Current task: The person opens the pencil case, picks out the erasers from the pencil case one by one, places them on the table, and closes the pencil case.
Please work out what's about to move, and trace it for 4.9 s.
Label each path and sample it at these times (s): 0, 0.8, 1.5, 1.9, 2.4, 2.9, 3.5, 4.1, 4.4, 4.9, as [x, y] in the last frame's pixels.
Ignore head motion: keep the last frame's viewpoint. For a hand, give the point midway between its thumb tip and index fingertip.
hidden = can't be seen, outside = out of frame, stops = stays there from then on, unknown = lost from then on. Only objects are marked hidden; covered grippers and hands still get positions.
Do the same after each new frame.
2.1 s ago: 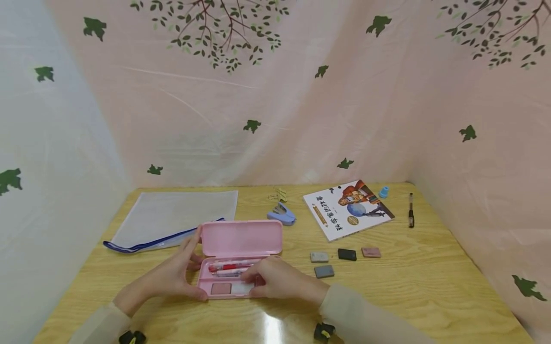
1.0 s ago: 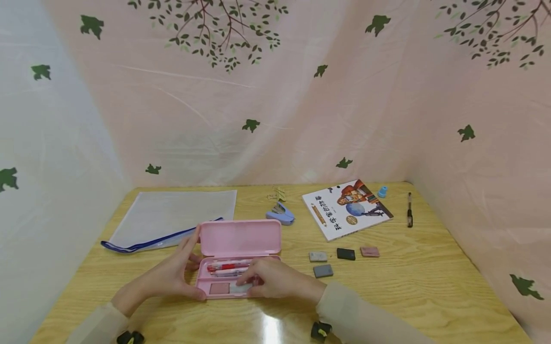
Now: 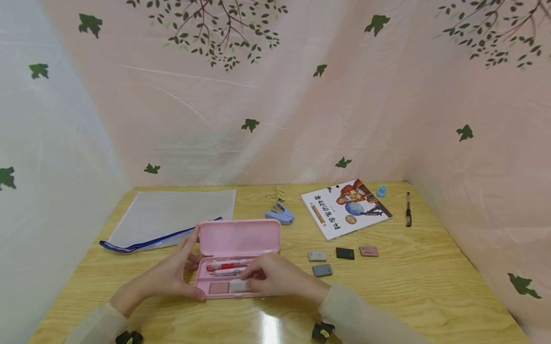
white eraser: [240, 286] [306, 260] [350, 266] stops
right hand: [245, 283] [310, 257] [353, 261] [352, 263] [350, 262] [353, 254] [315, 252] [252, 272] [234, 284] [227, 289]

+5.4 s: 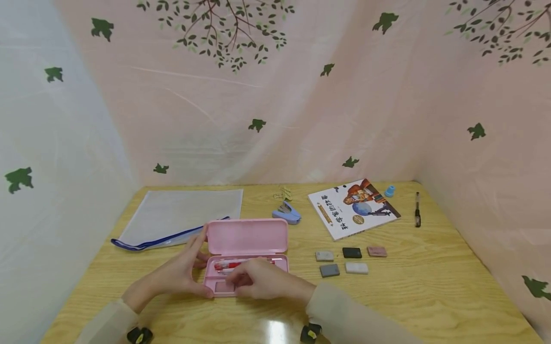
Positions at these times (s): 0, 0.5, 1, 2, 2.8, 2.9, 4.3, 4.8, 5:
pink pencil case: [247, 258] [247, 258] [248, 258] [247, 258] [247, 258] [247, 258] [246, 264] [243, 272] [244, 274]
pink eraser: [225, 286] [223, 286] [224, 286] [257, 269] [362, 260] [369, 259] [381, 270] stops
right hand: [231, 287] [227, 288] [226, 287] [261, 264] [365, 256] [372, 257] [387, 256] [354, 245] [323, 248]

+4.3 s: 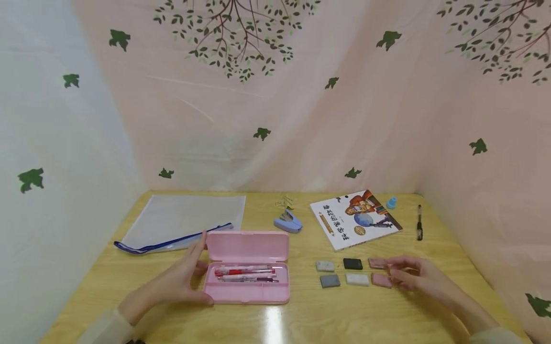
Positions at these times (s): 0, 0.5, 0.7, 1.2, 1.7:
pink pencil case: [247, 269] [244, 276] stops
left hand: [211, 261] [210, 268] [207, 266] [206, 268] [207, 274]
right hand: [387, 267] [354, 253] [323, 256] [286, 269] [284, 272]

